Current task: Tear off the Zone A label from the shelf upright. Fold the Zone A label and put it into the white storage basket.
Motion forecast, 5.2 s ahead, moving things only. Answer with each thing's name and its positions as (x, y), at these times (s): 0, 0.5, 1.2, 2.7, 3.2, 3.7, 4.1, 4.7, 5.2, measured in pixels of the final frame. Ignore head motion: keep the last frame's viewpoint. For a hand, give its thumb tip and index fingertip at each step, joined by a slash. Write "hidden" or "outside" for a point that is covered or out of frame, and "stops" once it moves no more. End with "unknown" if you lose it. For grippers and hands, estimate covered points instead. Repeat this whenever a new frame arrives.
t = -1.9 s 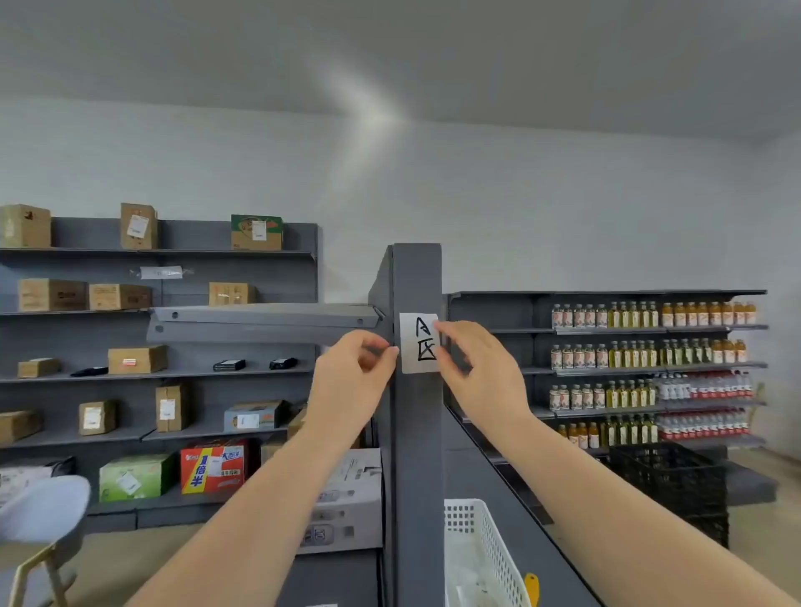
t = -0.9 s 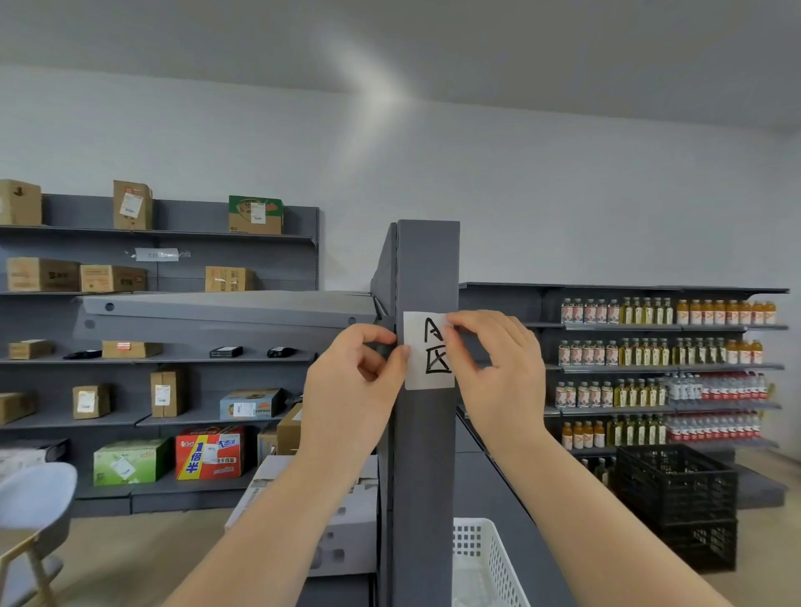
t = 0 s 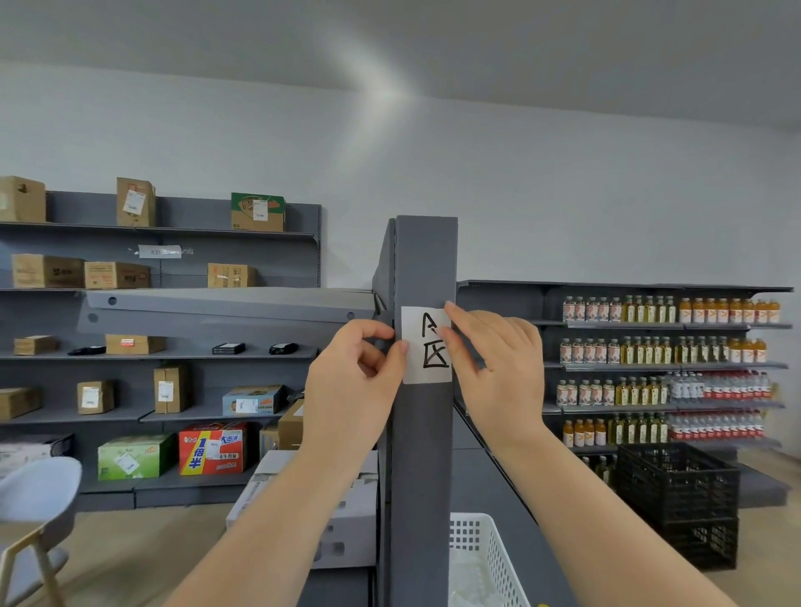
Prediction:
white Zone A label: (427, 345) (426, 345) (422, 345) (535, 474) (575, 591) outside outside outside outside
left hand: (404, 339)/(393, 331) (404, 341)/(393, 333) (405, 340)/(396, 334) (527, 469)/(538, 462) (568, 594)/(554, 559) outside outside outside outside
right hand: (447, 325)/(449, 306) (445, 320)/(442, 315) (450, 311)/(448, 315) (557, 456)/(558, 462) (592, 576)/(593, 574) outside outside outside/(515, 601) outside

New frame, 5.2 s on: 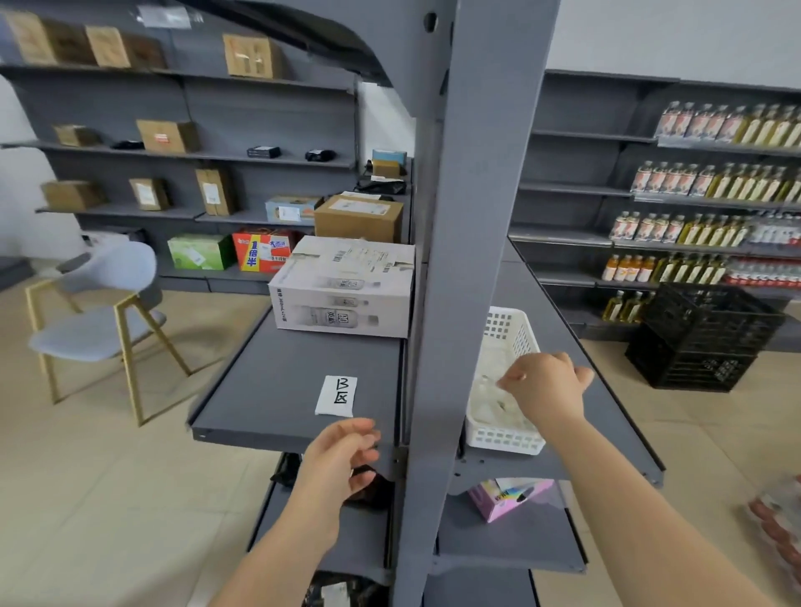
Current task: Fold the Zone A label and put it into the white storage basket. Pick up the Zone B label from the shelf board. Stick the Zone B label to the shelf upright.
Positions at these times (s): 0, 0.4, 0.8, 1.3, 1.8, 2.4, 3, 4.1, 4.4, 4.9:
white Zone B label: (337, 395) (337, 395) (337, 395) (337, 395) (332, 418) (315, 424) (403, 382) (661, 431) (637, 409) (629, 377)
left hand: (369, 444)/(376, 428) (326, 444)/(330, 429) (295, 427)/(295, 414) (265, 441)/(262, 427) (305, 451)/(313, 451) (308, 444)/(321, 438) (387, 394)/(399, 392) (525, 366)/(524, 373) (583, 379)/(593, 404) (598, 385)/(605, 379)
right hand: (507, 376)/(506, 378) (513, 366)/(513, 361) (455, 420)/(461, 424) (317, 423)/(317, 393) (316, 452)/(313, 421) (319, 437)/(310, 430) (412, 379)/(408, 380) (720, 424)/(715, 421) (684, 409)/(683, 407) (683, 377)/(680, 364)

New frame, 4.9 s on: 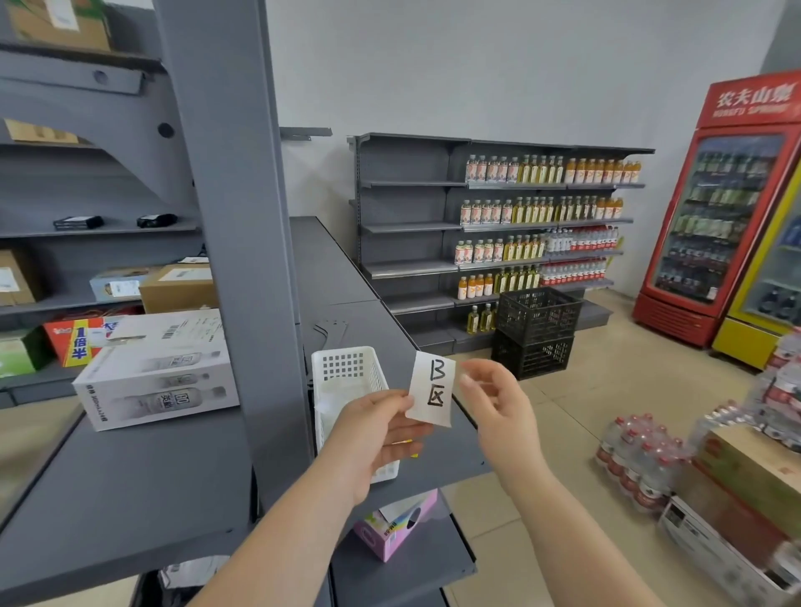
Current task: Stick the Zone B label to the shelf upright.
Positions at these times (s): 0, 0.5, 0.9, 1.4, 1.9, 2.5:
white Zone B label: (432, 388) (388, 313) (220, 131) (226, 118) (226, 118) (231, 123)
left hand: (408, 402)/(414, 395) (368, 335)/(378, 319) (207, 164)/(161, 142) (215, 153)/(169, 128) (198, 29)/(156, 23) (214, 163)/(186, 162)
right hand: (460, 378)/(456, 368) (418, 276)/(417, 281) (252, 85)/(252, 91) (250, 80)/(252, 92) (213, 49)/(274, 87) (245, 201)/(291, 208)

